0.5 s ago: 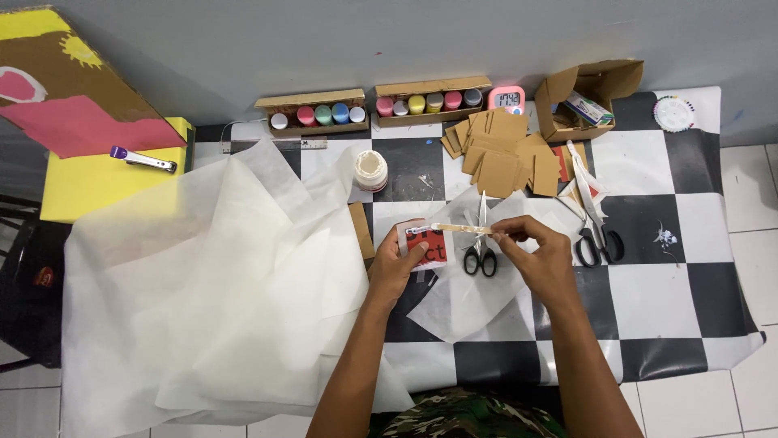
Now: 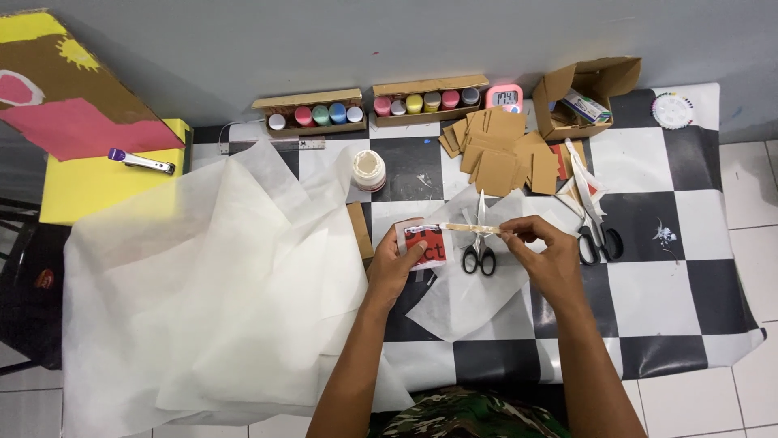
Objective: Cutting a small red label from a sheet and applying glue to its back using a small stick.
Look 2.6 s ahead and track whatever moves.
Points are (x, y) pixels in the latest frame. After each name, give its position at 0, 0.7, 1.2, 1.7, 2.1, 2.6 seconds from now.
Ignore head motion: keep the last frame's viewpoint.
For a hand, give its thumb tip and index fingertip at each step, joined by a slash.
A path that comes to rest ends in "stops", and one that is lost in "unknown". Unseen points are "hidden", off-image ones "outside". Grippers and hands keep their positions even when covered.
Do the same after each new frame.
small wooden glue stick: (472, 227) (466, 228) (467, 228) (471, 230) (466, 248) (467, 228)
right hand: (505, 238)/(501, 228) (497, 240)/(495, 228) (499, 241)/(495, 231) (503, 240)/(501, 231) (497, 254)/(495, 242) (494, 239)/(494, 228)

